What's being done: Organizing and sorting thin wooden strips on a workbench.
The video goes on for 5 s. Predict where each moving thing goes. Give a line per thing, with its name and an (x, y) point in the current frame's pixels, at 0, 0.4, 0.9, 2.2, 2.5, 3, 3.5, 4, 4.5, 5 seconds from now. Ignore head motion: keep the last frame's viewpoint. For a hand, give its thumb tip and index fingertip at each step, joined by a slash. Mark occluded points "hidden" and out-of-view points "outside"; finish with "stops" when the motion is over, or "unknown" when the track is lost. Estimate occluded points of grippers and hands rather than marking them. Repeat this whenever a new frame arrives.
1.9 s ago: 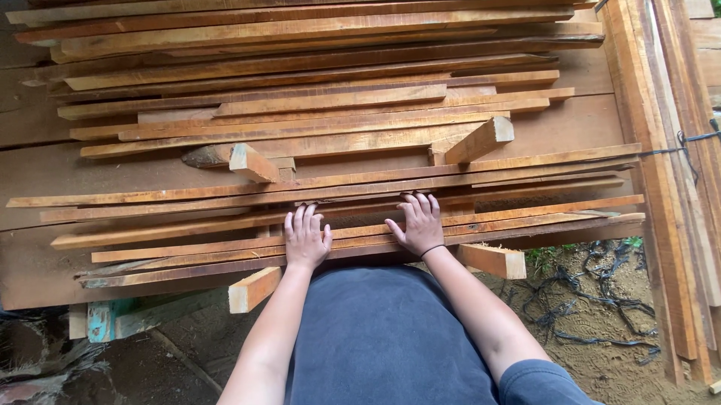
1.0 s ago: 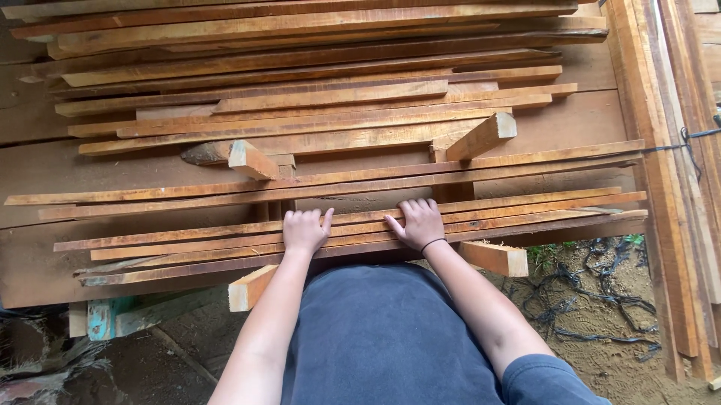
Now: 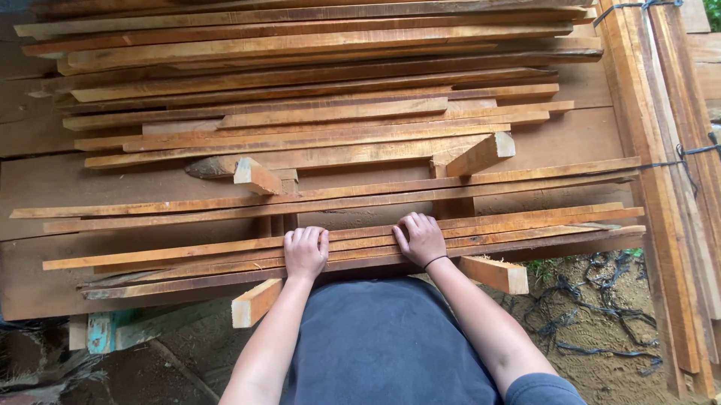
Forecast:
left hand: (328, 233)/(323, 233) (332, 225)/(321, 233) (331, 229)/(327, 229) (328, 276)/(331, 258) (330, 270)/(334, 257) (327, 276)/(328, 252) (332, 280)/(334, 262) (329, 280)/(331, 258) (339, 274)/(336, 260) (334, 232)/(327, 230)
right hand: (395, 230)/(400, 226) (391, 223)/(402, 226) (390, 231)/(395, 222) (409, 270)/(408, 249) (418, 262)/(414, 247) (420, 267)/(420, 243) (416, 268)/(415, 252) (413, 272)/(412, 253) (407, 269)/(404, 253) (390, 231)/(395, 222)

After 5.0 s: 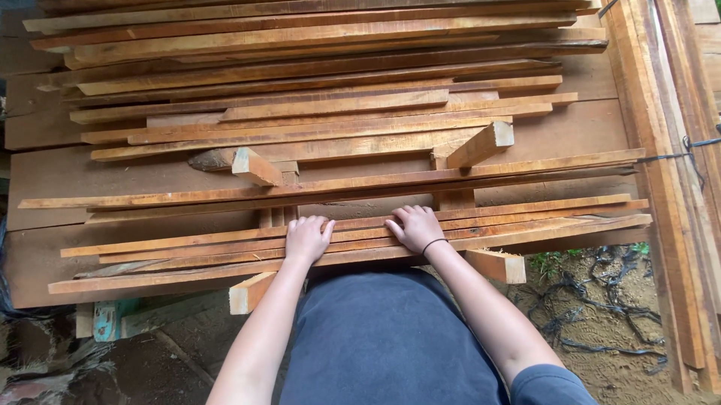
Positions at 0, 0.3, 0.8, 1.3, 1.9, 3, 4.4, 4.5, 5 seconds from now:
pale pointed wooden strip: (358, 194) (358, 194) (363, 210) (365, 212) (365, 213) (363, 232) (361, 242) stops
left hand: (332, 224)/(326, 223) (339, 228)/(323, 202) (339, 227)/(320, 200) (341, 227)/(320, 207) (336, 223)/(321, 210) (334, 227)/(327, 229) (333, 232)/(327, 239) (331, 228)/(322, 240) (336, 226)/(329, 234)
right hand: (389, 223)/(393, 214) (386, 221)/(393, 195) (387, 220)/(399, 193) (384, 220)/(400, 199) (382, 219)/(396, 201) (385, 235)/(395, 222) (389, 239)/(394, 233) (385, 238)/(395, 236) (387, 233)/(395, 233)

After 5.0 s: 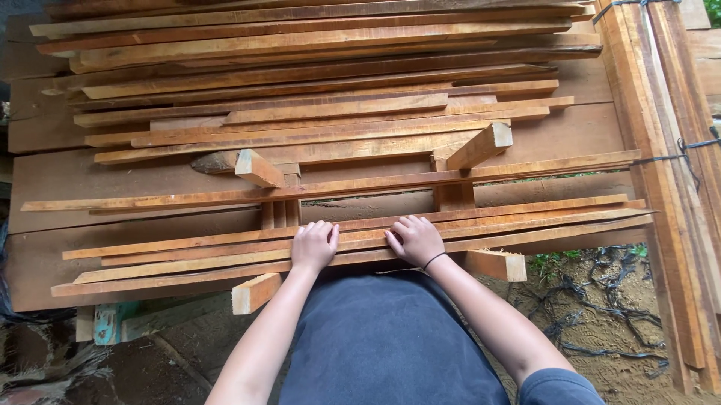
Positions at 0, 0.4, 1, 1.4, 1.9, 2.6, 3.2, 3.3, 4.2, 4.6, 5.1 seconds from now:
long golden wooden strip: (340, 186) (340, 186) (347, 217) (349, 215) (346, 223) (350, 233) stops
reddish-brown wooden strip: hidden (365, 187) (365, 187) (365, 187) (365, 187) (365, 187) (365, 187) (365, 187) (366, 211) (368, 212) (368, 205)
left hand: (336, 227)/(329, 235) (334, 214)/(315, 187) (339, 218)/(324, 209) (335, 216)/(323, 212) (326, 216)/(320, 226) (338, 237)/(328, 231) (338, 239)/(329, 237) (339, 236)/(327, 236) (343, 216)/(327, 209) (341, 214)/(328, 208) (337, 214)/(325, 201)
right hand: (387, 233)/(395, 233) (389, 205)/(401, 177) (387, 208)/(397, 196) (386, 211)/(401, 203) (387, 215)/(400, 214) (387, 231)/(392, 223) (393, 232)/(395, 230) (393, 229)/(396, 227) (382, 206)/(400, 202) (381, 211)/(400, 205) (382, 210)/(397, 198)

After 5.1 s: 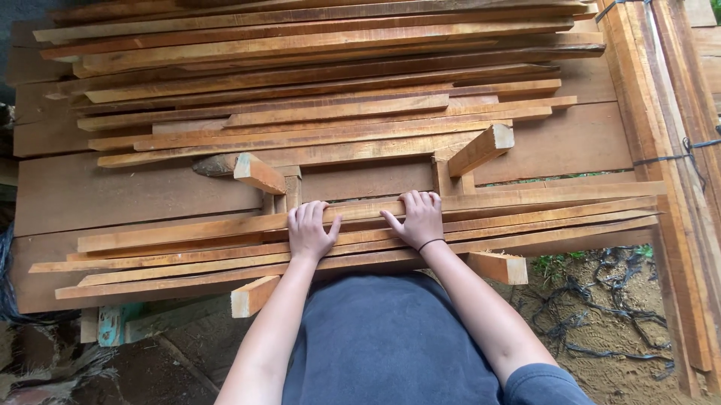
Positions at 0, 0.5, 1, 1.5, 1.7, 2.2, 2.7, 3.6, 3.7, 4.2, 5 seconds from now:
bark-edged wooden strip: (362, 258) (362, 258) (362, 258) (362, 258) (362, 258) (362, 258) (368, 260) (362, 219) (364, 220) (363, 251) (364, 257)
pale pointed wooden strip: (365, 246) (365, 246) (365, 246) (365, 246) (365, 246) (365, 246) (371, 247) (364, 210) stops
long golden wooden strip: (351, 237) (351, 237) (351, 237) (351, 237) (351, 237) (351, 237) (357, 239) (350, 202) stops
reddish-brown wooden strip: (370, 209) (365, 221) (366, 222) (365, 221) (365, 222) (367, 221) (372, 221) (366, 187) stops
left hand: (340, 217)/(327, 205) (338, 219)/(325, 220) (329, 219)/(327, 218) (333, 225)/(326, 219) (332, 224)/(324, 219) (332, 226)/(326, 219) (315, 244)/(311, 264) (333, 239)/(327, 222) (337, 246)/(324, 222) (342, 262)/(330, 244) (338, 250)/(330, 256)
right hand: (384, 214)/(399, 201) (380, 218)/(397, 212) (380, 224)/(390, 211) (381, 224)/(389, 210) (380, 223)/(390, 211) (384, 222)/(389, 208) (429, 258)/(438, 270) (421, 226)/(423, 221) (415, 228)/(422, 212) (405, 250)/(411, 234) (401, 244)/(414, 251)

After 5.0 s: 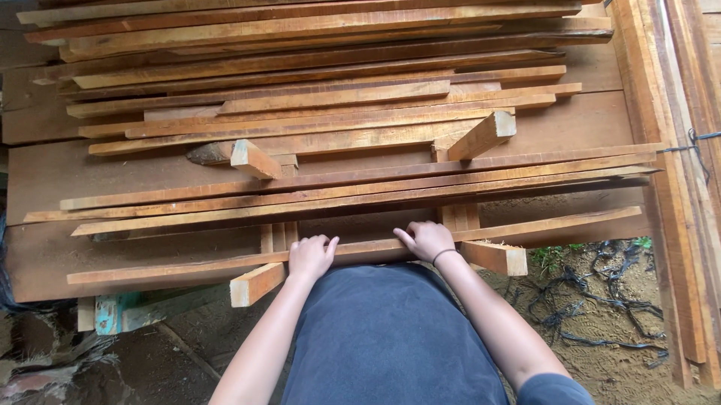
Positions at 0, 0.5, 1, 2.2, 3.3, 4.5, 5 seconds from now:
pale pointed wooden strip: (363, 200) (363, 200) (363, 200) (363, 200) (363, 200) (358, 233) (362, 244)
left hand: (334, 241)/(326, 246) (331, 263)/(324, 250) (328, 229)/(324, 220) (327, 227)/(317, 238) (325, 231)/(319, 242) (319, 245)/(312, 234) (321, 258)/(317, 244)
right hand: (397, 234)/(411, 241) (402, 253)/(406, 239) (402, 216)/(406, 206) (392, 226)/(411, 230) (389, 238)/(408, 235) (409, 230)/(411, 218) (410, 244)/(409, 231)

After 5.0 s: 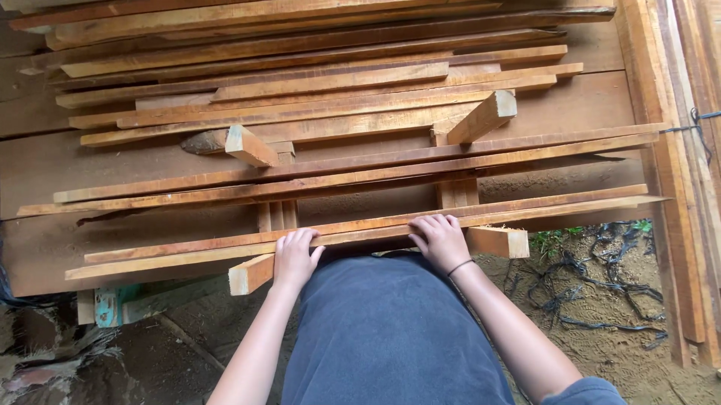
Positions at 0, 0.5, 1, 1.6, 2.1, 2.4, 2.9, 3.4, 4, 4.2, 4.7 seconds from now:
dark tapered wooden strip: (354, 189) (354, 189) (354, 189) (354, 189) (354, 189) (354, 189) (354, 189) (354, 189) (358, 202) stops
left hand: (322, 250)/(318, 236) (316, 251)/(315, 235) (316, 259)/(319, 240) (321, 252)/(322, 241) (322, 259)/(320, 239) (322, 259)/(326, 243) (334, 252)/(326, 241) (330, 219)/(314, 196) (331, 219)/(314, 198) (330, 216)/(310, 200) (328, 212)/(304, 197)
right hand: (412, 235)/(411, 222) (417, 234)/(412, 221) (417, 242)/(413, 228) (412, 241)/(409, 229) (410, 243)/(407, 222) (409, 245)/(405, 232) (394, 246)/(399, 231) (391, 209)/(400, 185) (390, 209)/(401, 190) (395, 207)/(405, 192) (399, 195)/(411, 180)

